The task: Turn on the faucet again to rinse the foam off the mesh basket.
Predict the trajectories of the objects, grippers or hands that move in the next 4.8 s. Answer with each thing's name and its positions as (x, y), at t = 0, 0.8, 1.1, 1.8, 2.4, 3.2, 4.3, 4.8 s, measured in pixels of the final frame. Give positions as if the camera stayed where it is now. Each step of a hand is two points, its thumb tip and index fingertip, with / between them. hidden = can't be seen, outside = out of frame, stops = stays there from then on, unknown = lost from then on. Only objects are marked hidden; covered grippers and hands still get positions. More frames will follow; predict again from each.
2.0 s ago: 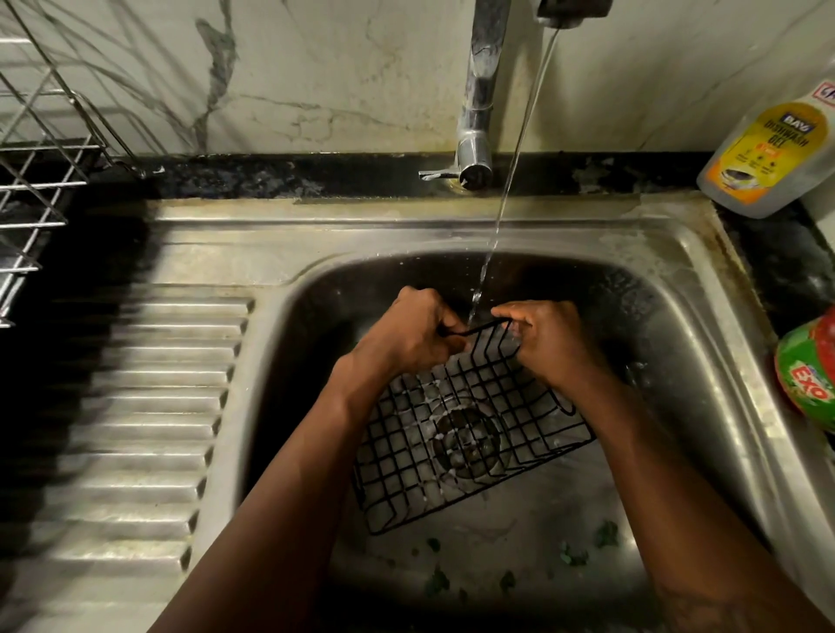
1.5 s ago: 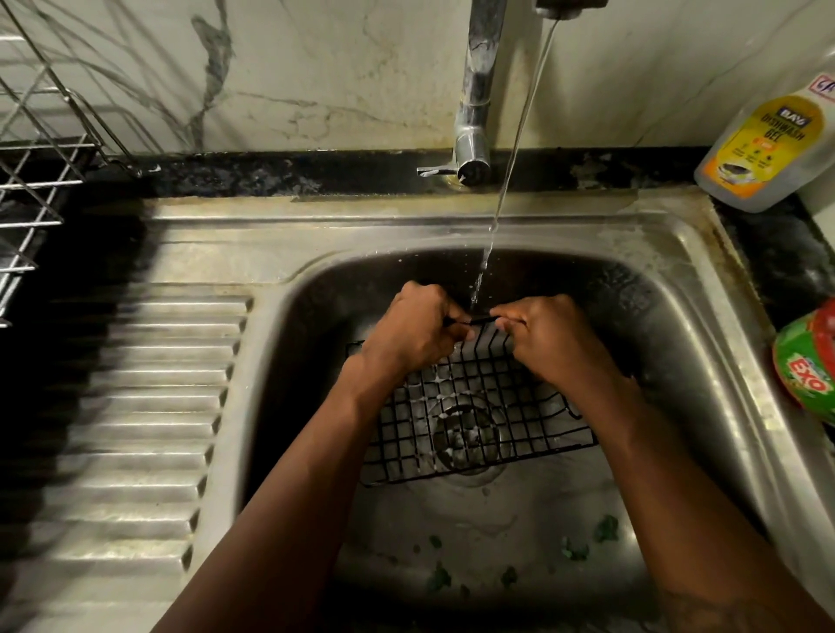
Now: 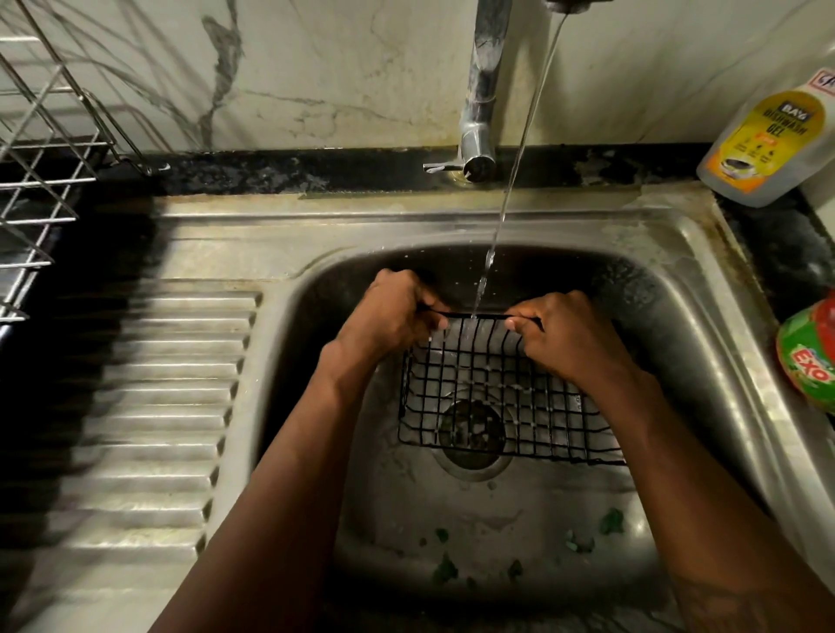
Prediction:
black wire mesh basket: (511, 389) (525, 408) (519, 424) (519, 444) (525, 455) (487, 455) (505, 453) (517, 456)
left hand: (444, 327)/(451, 319) (461, 330)/(471, 325) (453, 326)/(466, 322) (453, 325)/(478, 322) (474, 337)/(475, 341) (468, 327)/(490, 318) (445, 335)/(450, 327) (469, 322)/(470, 329)
right hand: (510, 320)/(505, 318) (487, 326)/(488, 333) (506, 336)/(496, 342) (491, 347)/(498, 353) (481, 328)/(495, 335) (495, 336)/(487, 295) (512, 329)/(495, 318) (512, 327)/(501, 328)

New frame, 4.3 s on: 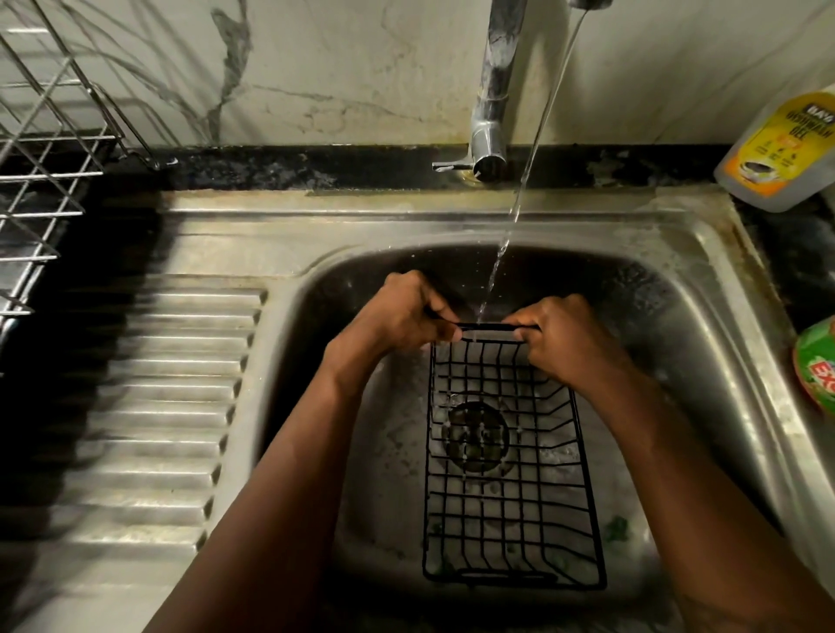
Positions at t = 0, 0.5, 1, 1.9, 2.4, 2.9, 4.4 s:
black wire mesh basket: (509, 457) (521, 461) (472, 420) (489, 371) (485, 371) (501, 396) (477, 384)
left hand: (451, 336)/(456, 328) (475, 324)/(476, 331) (470, 315)/(477, 312) (440, 309)/(423, 296) (388, 353)/(399, 360) (399, 369)/(396, 373) (373, 348)/(381, 361)
right hand: (519, 332)/(502, 320) (519, 330)/(508, 330) (528, 316)/(526, 300) (504, 317)/(511, 318) (481, 312)/(484, 317) (477, 322)/(457, 314) (554, 327)/(521, 298)

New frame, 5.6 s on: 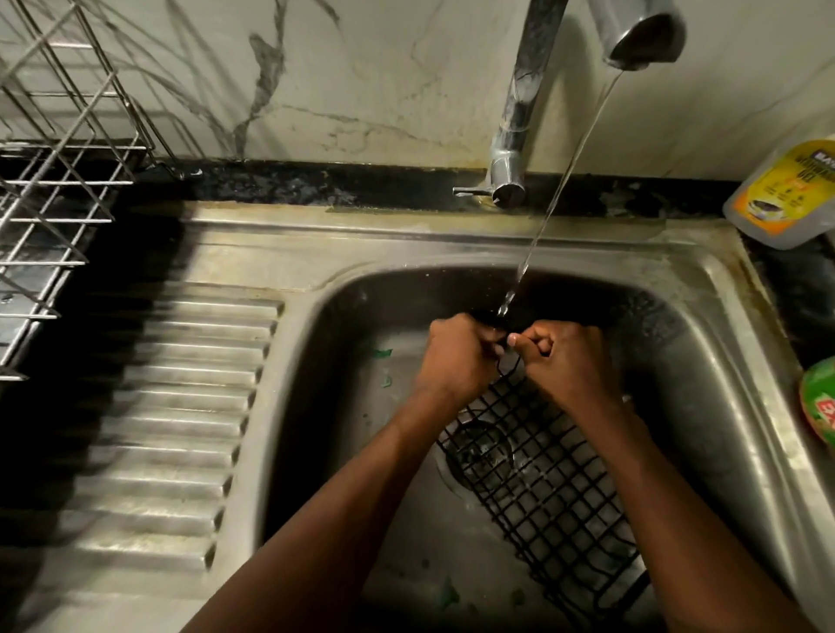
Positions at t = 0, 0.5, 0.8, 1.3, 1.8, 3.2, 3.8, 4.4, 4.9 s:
black wire mesh basket: (548, 483) (539, 475) (537, 435) (509, 388) (504, 387) (483, 379) (493, 384) (506, 385) (533, 388)
left hand: (490, 352)/(502, 350) (486, 338)/(488, 334) (456, 336)/(438, 341) (404, 306)/(412, 331) (397, 297)/(407, 320) (382, 288)/(388, 326) (387, 297)/(394, 329) (395, 297)/(403, 335) (429, 290)/(437, 326)
right hand: (513, 339)/(522, 347) (511, 329)/(511, 335) (472, 333)/(476, 320) (476, 344)/(466, 336) (482, 335)/(474, 328) (507, 338)/(491, 333) (483, 333)/(476, 325) (458, 360)/(449, 348) (485, 324)/(477, 314)

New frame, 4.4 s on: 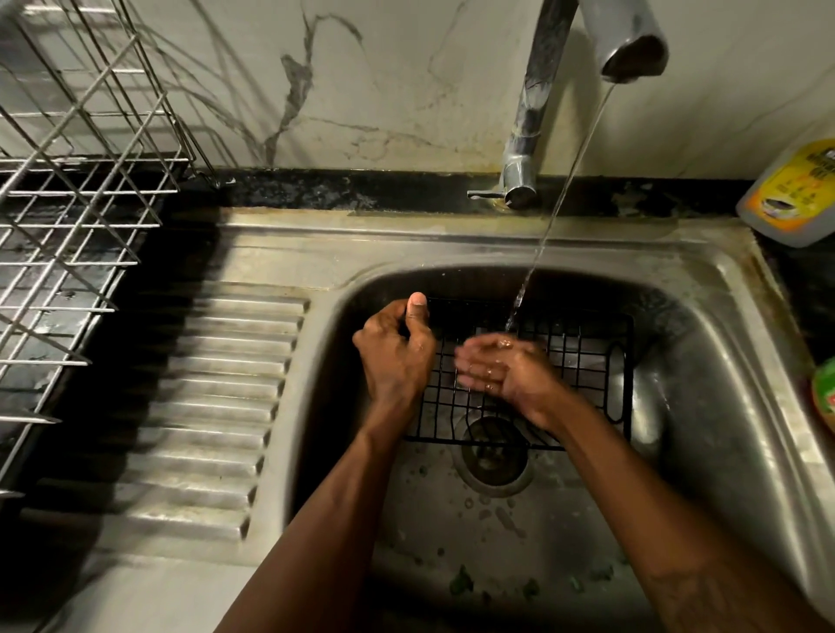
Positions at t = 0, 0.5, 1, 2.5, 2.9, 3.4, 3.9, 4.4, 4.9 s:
black wire mesh basket: (519, 378) (545, 382) (526, 377) (525, 379) (529, 355) (531, 354) (521, 352) (516, 348) (531, 320)
left hand: (413, 295)/(420, 331) (444, 288)/(452, 322) (437, 277)/(443, 316) (414, 313)/(426, 323) (425, 277)/(445, 321) (421, 286)/(434, 308) (416, 287)/(431, 304) (407, 286)/(420, 306) (449, 253)/(454, 307)
right hand: (473, 356)/(464, 345) (499, 322)/(491, 312) (512, 331)/(505, 324) (485, 339)/(533, 380) (498, 281)/(529, 328) (495, 289)/(517, 328) (535, 279)/(550, 334) (528, 281)/(569, 336) (475, 236)/(504, 255)

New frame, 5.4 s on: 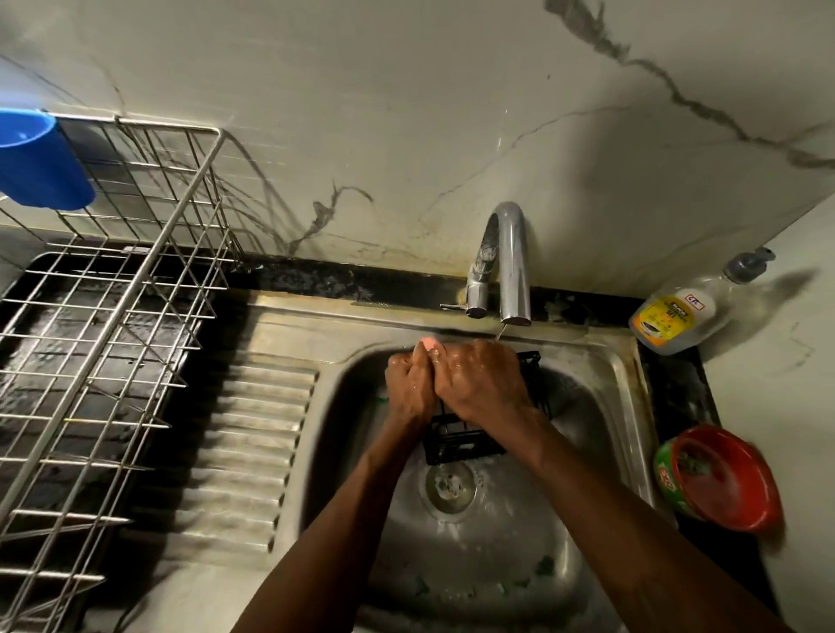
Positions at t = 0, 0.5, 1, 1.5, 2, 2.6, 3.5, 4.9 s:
black wire mesh basket: (480, 411) (485, 410) (472, 421) (469, 411) (479, 415) (478, 414) (468, 417) (463, 397)
left hand: (423, 337)/(440, 371) (434, 333)/(445, 357) (422, 357)/(437, 372) (426, 353)/(437, 360) (437, 333)/(439, 389) (401, 357)/(401, 387) (414, 361)/(410, 393) (396, 330)/(414, 366)
right hand: (432, 338)/(448, 364) (456, 353)/(466, 353) (435, 357)/(460, 389) (467, 339)/(484, 377) (442, 319)/(458, 365) (424, 361)/(426, 373) (493, 368)/(512, 395) (449, 328)/(474, 353)

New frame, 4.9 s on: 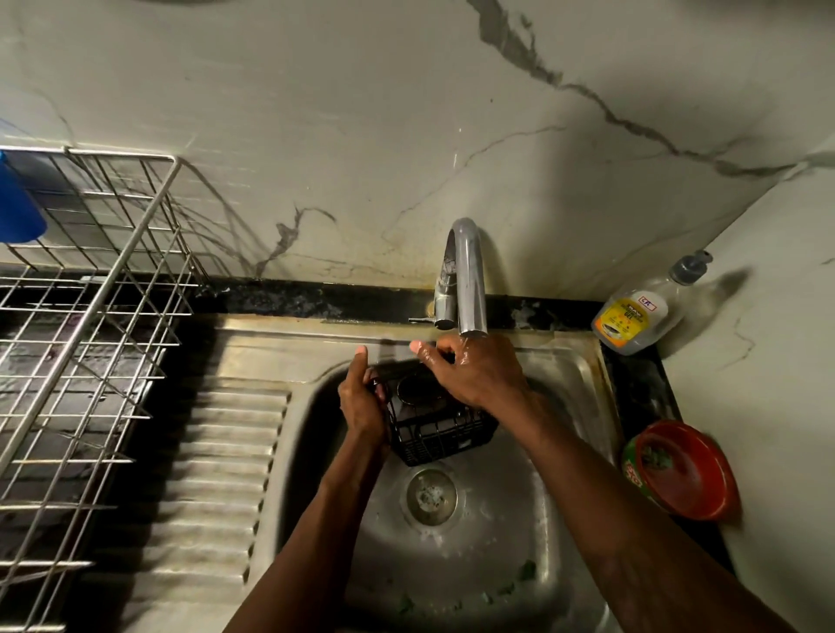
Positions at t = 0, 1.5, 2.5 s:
black wire mesh basket: (434, 410) (417, 431) (425, 433)
left hand: (365, 347)/(386, 381) (341, 388)/(348, 404) (349, 392)/(352, 412)
right hand: (417, 342)/(443, 366) (423, 372)/(447, 387) (444, 386)/(458, 380)

